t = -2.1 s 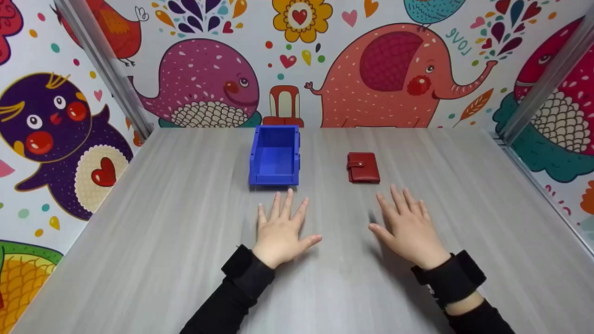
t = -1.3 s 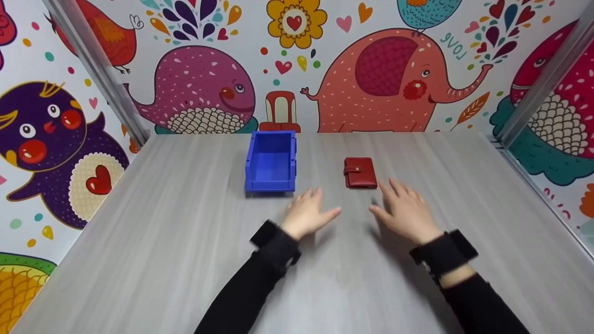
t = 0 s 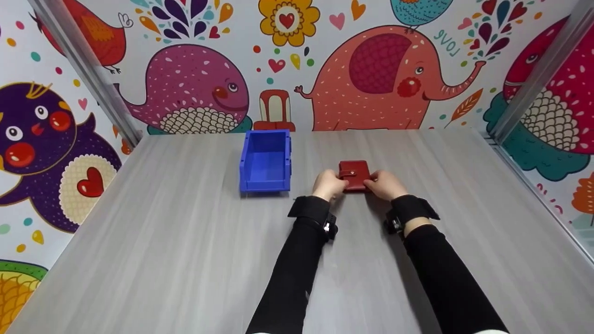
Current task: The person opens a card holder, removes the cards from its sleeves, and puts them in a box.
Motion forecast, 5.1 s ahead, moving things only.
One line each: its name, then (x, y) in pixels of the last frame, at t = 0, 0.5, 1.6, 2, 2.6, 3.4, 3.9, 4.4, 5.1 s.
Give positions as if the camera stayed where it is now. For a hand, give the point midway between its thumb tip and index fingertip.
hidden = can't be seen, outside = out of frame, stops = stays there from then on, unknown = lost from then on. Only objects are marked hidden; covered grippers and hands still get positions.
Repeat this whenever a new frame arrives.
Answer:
red card holder: (355, 175) (354, 181) (344, 208) (341, 224) (339, 229) stops
left hand: (345, 188) (343, 189) (332, 224) (328, 242) (328, 244) (326, 246) (329, 251) (326, 252) (311, 224)
right hand: (368, 183) (364, 191) (357, 223) (356, 238) (355, 242) (356, 243) (354, 222) (352, 214) (361, 247)

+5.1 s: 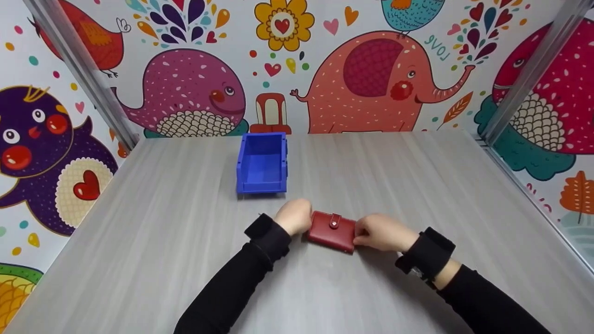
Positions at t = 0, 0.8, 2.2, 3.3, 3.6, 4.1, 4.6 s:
left hand: (307, 224) (311, 222) (314, 229) (316, 233) stops
right hand: (356, 246) (354, 237) (352, 232) (345, 228) (338, 233) (338, 230) (341, 229)

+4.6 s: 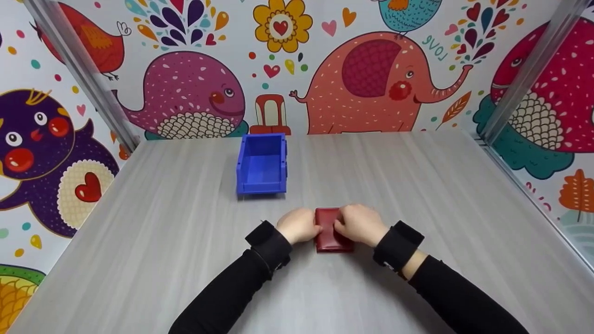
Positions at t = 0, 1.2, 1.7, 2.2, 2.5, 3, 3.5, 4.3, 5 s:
left hand: (317, 233) (318, 234) (317, 234) (317, 234) (317, 233) (316, 233) (328, 231) (350, 248) (342, 241)
right hand: (340, 228) (346, 225) (361, 225) (369, 231) stops

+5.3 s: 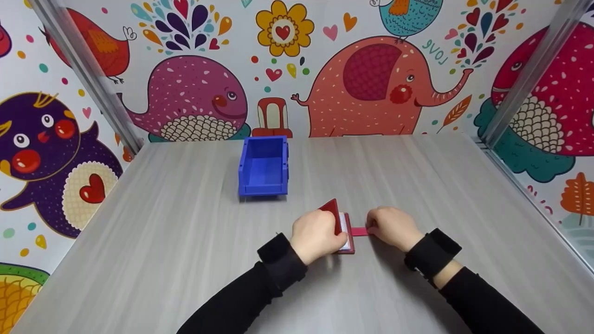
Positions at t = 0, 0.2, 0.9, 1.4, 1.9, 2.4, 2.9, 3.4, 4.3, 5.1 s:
red card holder: (334, 230) (333, 230) (327, 231) (321, 232) stops
left hand: (334, 239) (329, 238) (299, 240) (289, 244) (279, 250) stops
right hand: (370, 234) (370, 234) (370, 234) (370, 234) (370, 234) (370, 234) (369, 233) (361, 226) (343, 229) (341, 228)

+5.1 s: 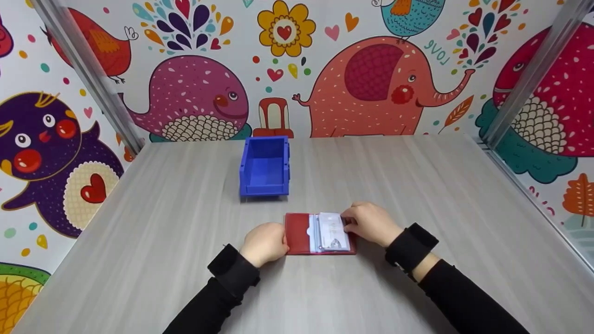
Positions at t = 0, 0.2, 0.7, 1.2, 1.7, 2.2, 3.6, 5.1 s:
left hand: (280, 251) (284, 249) (300, 242) (311, 243) (311, 242) (314, 243) (319, 242) (310, 243)

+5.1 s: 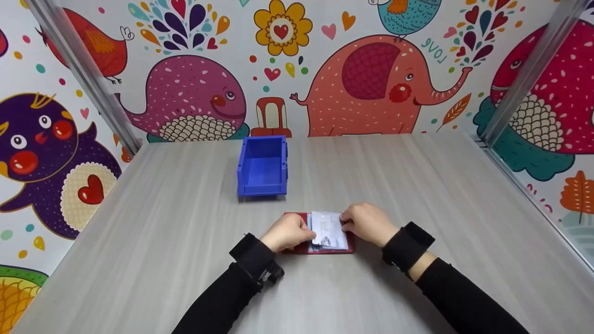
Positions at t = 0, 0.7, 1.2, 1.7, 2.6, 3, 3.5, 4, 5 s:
white printed card: (324, 229) (321, 229) (317, 228) (309, 226) (279, 183) (269, 170) (264, 167) (267, 165) (268, 175)
left hand: (308, 243) (307, 242) (301, 239) (290, 236) (264, 199) (255, 186) (253, 179) (257, 177) (262, 182)

